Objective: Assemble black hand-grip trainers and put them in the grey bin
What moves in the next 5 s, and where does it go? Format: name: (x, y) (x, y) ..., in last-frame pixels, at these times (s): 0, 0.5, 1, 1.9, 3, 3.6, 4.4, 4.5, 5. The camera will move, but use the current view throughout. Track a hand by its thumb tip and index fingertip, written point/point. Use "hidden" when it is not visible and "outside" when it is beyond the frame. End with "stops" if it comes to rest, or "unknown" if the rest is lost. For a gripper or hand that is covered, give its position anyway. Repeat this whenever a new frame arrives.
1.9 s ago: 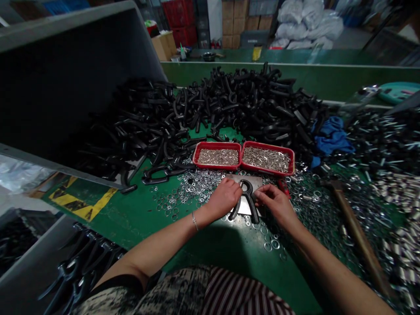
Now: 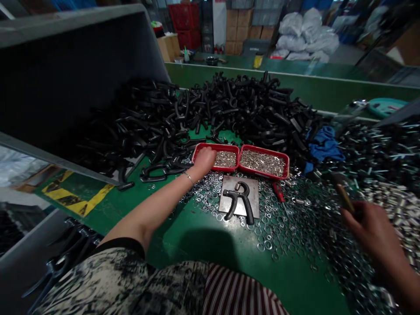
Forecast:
black hand-grip trainer: (239, 200) (239, 200) (239, 200) (239, 200) (241, 202) (238, 205) (133, 209) stops
wooden-handled hammer: (352, 213) (261, 203) (270, 208) (281, 220) (263, 191) (275, 205) (318, 249) stops
left hand: (214, 156)/(214, 158) (215, 155)/(217, 155) (215, 154)/(218, 154) (240, 182)/(241, 182) (237, 200)/(241, 196) (230, 210)/(225, 205) (186, 217)/(175, 197) (196, 210)/(188, 191) (192, 208)/(196, 205)
right hand: (338, 209)/(341, 210) (265, 211)/(264, 210) (269, 212)/(267, 217) (277, 217)/(271, 218) (259, 193)/(260, 195) (274, 211)/(271, 207) unknown

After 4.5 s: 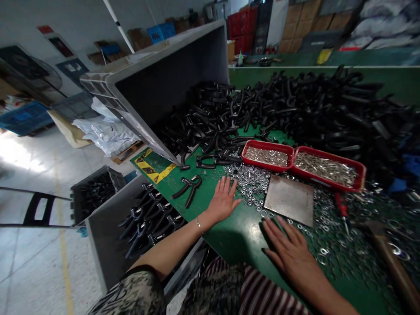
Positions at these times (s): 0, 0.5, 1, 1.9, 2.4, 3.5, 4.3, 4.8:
left hand: (241, 200)/(236, 182) (241, 197)/(244, 195) (243, 202)/(243, 201) (241, 199)/(244, 196) (249, 200)/(251, 200) (251, 196)/(249, 192) (349, 298)/(353, 299) (353, 306)/(348, 304)
right hand: (272, 245)/(269, 221) (252, 241)/(245, 225) (253, 212)/(257, 212) (304, 244)/(297, 236) (289, 275)/(281, 268) outside outside outside

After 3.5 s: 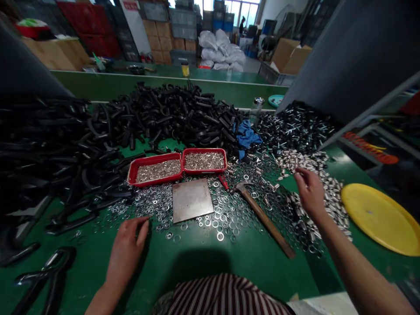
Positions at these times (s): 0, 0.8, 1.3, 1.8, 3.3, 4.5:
left hand: (149, 225)/(149, 219) (239, 250)/(242, 247) (243, 252)/(244, 251) unknown
right hand: (294, 180)/(295, 172) (274, 197)/(283, 181) (273, 221)/(269, 207) (272, 185)/(274, 188) (203, 198)/(203, 190) (196, 197)/(198, 194)

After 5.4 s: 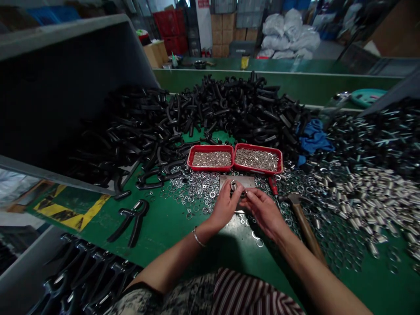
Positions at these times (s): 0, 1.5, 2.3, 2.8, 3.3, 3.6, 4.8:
black plastic grip handle: (240, 199) (235, 198) (240, 203) (248, 208) (243, 209) stops
silver coil spring: (233, 186) (227, 179) (232, 179) (243, 185) (235, 184) stops
left hand: (240, 187)/(241, 189) (237, 177)/(237, 184) (240, 181)/(240, 186) (251, 186)/(250, 192) (245, 185)/(246, 191) (246, 188)/(245, 193) (241, 189)/(241, 192)
right hand: (250, 193)/(247, 191) (332, 182)/(336, 189) (291, 182)/(285, 175) (358, 194)/(363, 193) (255, 202)/(259, 197) (253, 207)/(254, 206) (244, 204)/(245, 211)

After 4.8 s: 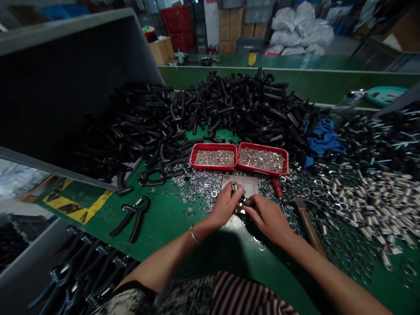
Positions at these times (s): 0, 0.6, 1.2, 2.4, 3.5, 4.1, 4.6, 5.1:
wooden-handled hammer: (310, 231) (310, 231) (310, 231) (323, 238) (285, 215) (279, 199) (288, 217) (288, 217)
black plastic grip handle: (244, 208) (248, 208) hidden (241, 197) (242, 205) (241, 198) (244, 210) (247, 213)
silver coil spring: (234, 187) (240, 191) (249, 189) (252, 193) (252, 193) (252, 193) (262, 206) (265, 213)
left hand: (242, 190)/(243, 193) (246, 190)/(246, 193) (251, 194)/(248, 193) (247, 178)/(249, 177) (252, 198)/(245, 186) (248, 207)/(242, 179) (254, 218)/(249, 185) (262, 134)/(275, 126)
right hand: (246, 206)/(246, 213) (250, 208)/(251, 215) (256, 211)/(251, 208) (310, 215)/(299, 219) (281, 214)/(277, 213) (277, 197)/(274, 196) (262, 209)/(262, 205) (266, 213)/(262, 205)

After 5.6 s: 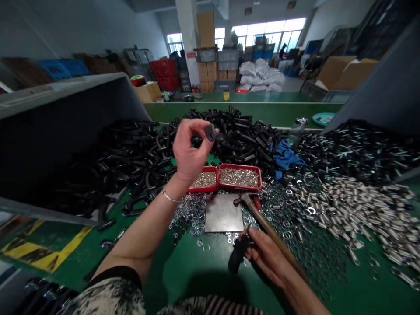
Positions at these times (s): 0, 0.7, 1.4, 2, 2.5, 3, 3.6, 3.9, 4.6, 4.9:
black plastic grip handle: (238, 252) (238, 242) (237, 249) (235, 264) (222, 233) (223, 230) (223, 230) (223, 230) (224, 232) (232, 226)
black hooked grip handle: (213, 135) (218, 237) (225, 232) (229, 235) (217, 217) (213, 220) (213, 220) (220, 213) stops
left hand: (214, 134)/(206, 125) (223, 211)/(226, 219) (225, 216)/(226, 221) (228, 245)/(226, 238) (227, 197)/(221, 198) (230, 173)/(230, 175) (220, 177)/(221, 175) (220, 210)/(218, 212) (225, 220)/(224, 218) (224, 229)/(224, 215)
right hand: (249, 229)/(241, 236) (234, 216)/(237, 222) (233, 220)/(237, 229) (227, 240)/(227, 243) (240, 180)/(241, 182) (234, 174)/(235, 175) (237, 187)/(236, 186) (236, 200)/(239, 202) (232, 198)/(233, 199) (232, 206)/(234, 209)

